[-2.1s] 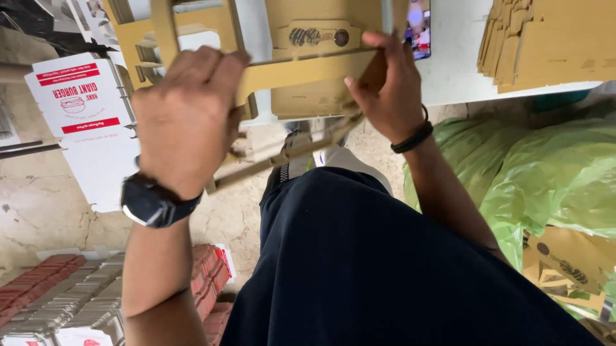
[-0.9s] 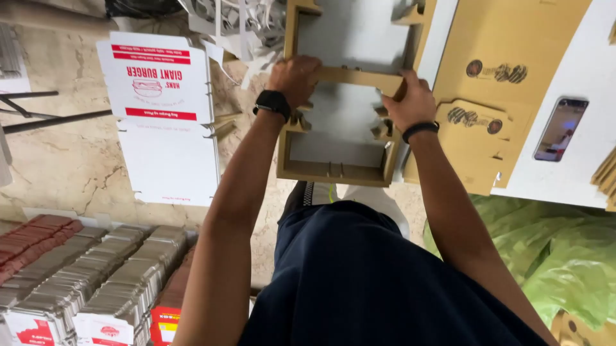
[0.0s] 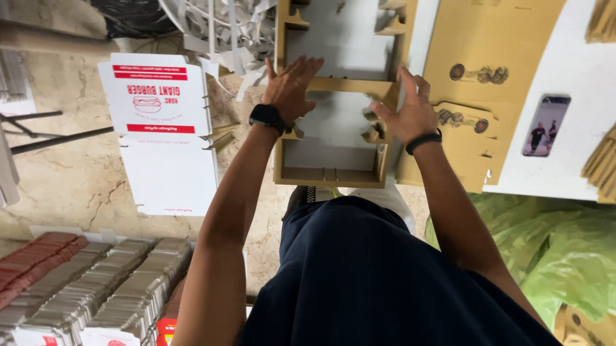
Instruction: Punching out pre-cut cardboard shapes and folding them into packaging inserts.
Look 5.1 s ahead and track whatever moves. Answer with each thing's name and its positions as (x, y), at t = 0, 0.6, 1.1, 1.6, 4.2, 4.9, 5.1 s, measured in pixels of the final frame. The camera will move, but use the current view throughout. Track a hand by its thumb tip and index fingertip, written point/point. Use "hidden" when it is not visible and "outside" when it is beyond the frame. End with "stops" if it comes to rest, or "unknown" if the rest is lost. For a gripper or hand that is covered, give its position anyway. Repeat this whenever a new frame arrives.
large pre-cut brown cardboard sheets: (481, 62) (481, 62) (481, 62) (481, 62) (464, 109) (469, 101) (465, 96)
brown printed cardboard box blanks: (457, 144) (451, 147) (461, 162) (458, 161) hidden hidden hidden
left hand: (311, 102)/(320, 60) (425, 181)/(410, 157) (425, 179)/(401, 162) (433, 178)/(409, 174) (423, 175)/(412, 173) (419, 174)/(409, 178) (418, 176)/(407, 176)
right hand: (374, 105)/(402, 70) (464, 172)/(481, 160) (482, 179)/(492, 164) (480, 169)/(482, 158) (460, 155)/(461, 155) (427, 178)/(436, 178) (414, 167)/(426, 166)

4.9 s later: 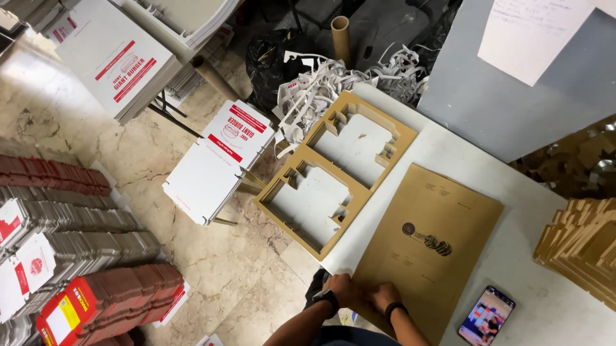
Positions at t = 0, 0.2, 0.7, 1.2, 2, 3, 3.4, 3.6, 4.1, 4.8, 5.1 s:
left hand: (357, 289)/(348, 290) (355, 290)/(348, 288) (370, 291)/(359, 292) (373, 297)/(364, 291) (373, 283)/(363, 278) (381, 262)/(372, 256) (376, 271)/(367, 261) (373, 274)/(360, 272) (366, 272)/(361, 267) (370, 274)/(366, 272) (365, 273)/(362, 268)
right hand: (360, 295)/(369, 303) (362, 291)/(373, 300) (388, 314)/(376, 305) (374, 316)/(376, 298) (368, 324)/(370, 330) (373, 264)/(374, 279) (376, 272)/(379, 276) (372, 258)/(373, 270) (361, 275)/(371, 296) (375, 284)/(373, 297) (369, 294)/(368, 300)

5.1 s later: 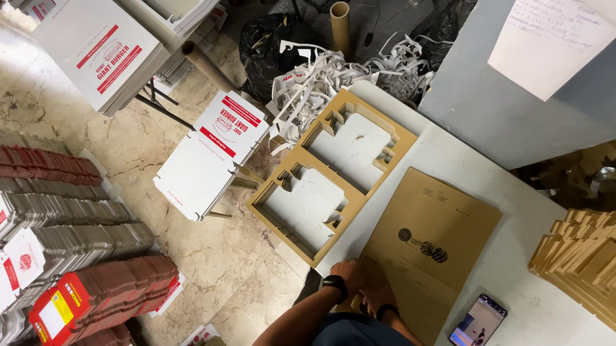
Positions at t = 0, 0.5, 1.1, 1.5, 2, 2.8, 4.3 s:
left hand: (360, 279)/(356, 273) (363, 280)/(356, 281) (364, 282)/(363, 276) (363, 279)/(359, 272) (360, 288)/(357, 273) (357, 285)/(350, 280) (353, 313)/(340, 293)
right hand: (363, 296)/(361, 303) (358, 288)/(364, 303) (371, 293)/(369, 300) (366, 298)/(363, 286) (362, 279)/(363, 301) (368, 296)/(362, 304) (362, 299)/(365, 309)

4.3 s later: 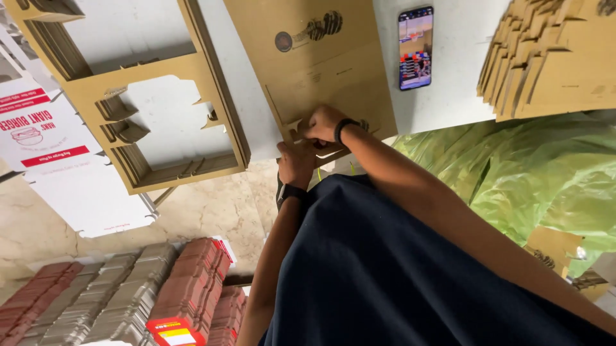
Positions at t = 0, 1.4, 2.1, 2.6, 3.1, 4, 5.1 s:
large pre-cut brown cardboard sheets: (310, 43) (310, 53) (307, 51) (307, 54) (306, 56) (311, 58) (307, 60)
left hand: (312, 150)/(289, 147) (373, 122)/(338, 75) (368, 145)/(349, 88) (362, 146)/(342, 87) (363, 145)/(344, 85) (362, 106)/(318, 75) (348, 127)/(331, 75)
right hand: (303, 137)/(315, 140) (384, 120)/(382, 113) (377, 135)/(379, 138) (368, 129)/(367, 135) (365, 128)/(362, 136) (370, 114)/(380, 125) (370, 116)/(377, 123)

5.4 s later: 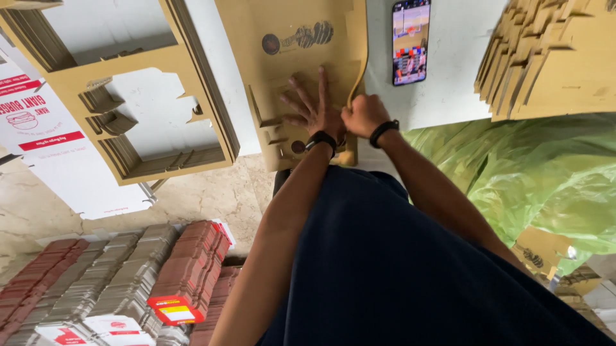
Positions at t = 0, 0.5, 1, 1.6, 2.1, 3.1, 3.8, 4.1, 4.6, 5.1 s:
large pre-cut brown cardboard sheets: (296, 46) (296, 46) (298, 43) (297, 45) (296, 44) (298, 42) (300, 37) (301, 36) (294, 33) (290, 37)
left hand: (331, 121)/(318, 68) (349, 114)/(320, 68) (357, 116)/(319, 65) (345, 122)/(320, 68) (347, 92)/(287, 55) (350, 69)/(275, 51) (322, 97)/(278, 67) (333, 164)/(331, 141) (316, 154)/(321, 148) (311, 150)/(317, 151)
right hand: (345, 110)/(356, 116) (361, 97)/(354, 117) (372, 88)/(364, 104) (368, 87)/(368, 96) (357, 48)/(368, 51) (354, 48)/(360, 53) (359, 36)/(359, 42) (357, 41)/(361, 42) (394, 116)/(404, 108) (352, 147)/(355, 142)

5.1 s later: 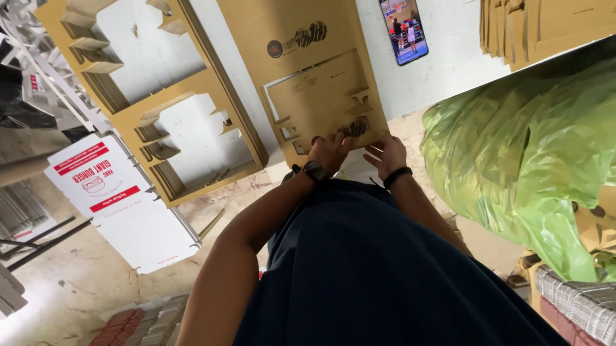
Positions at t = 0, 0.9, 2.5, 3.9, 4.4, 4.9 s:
large pre-cut brown cardboard sheets: (300, 50) (303, 43) (324, 8) outside (324, 61) (316, 62)
brown printed cardboard box blanks: (320, 104) (334, 106) hidden outside stops
left hand: (338, 147)/(344, 145) (335, 122)/(336, 121) (345, 103)/(333, 108) unknown
right hand: (378, 137)/(380, 134) (358, 122)/(363, 118) unknown

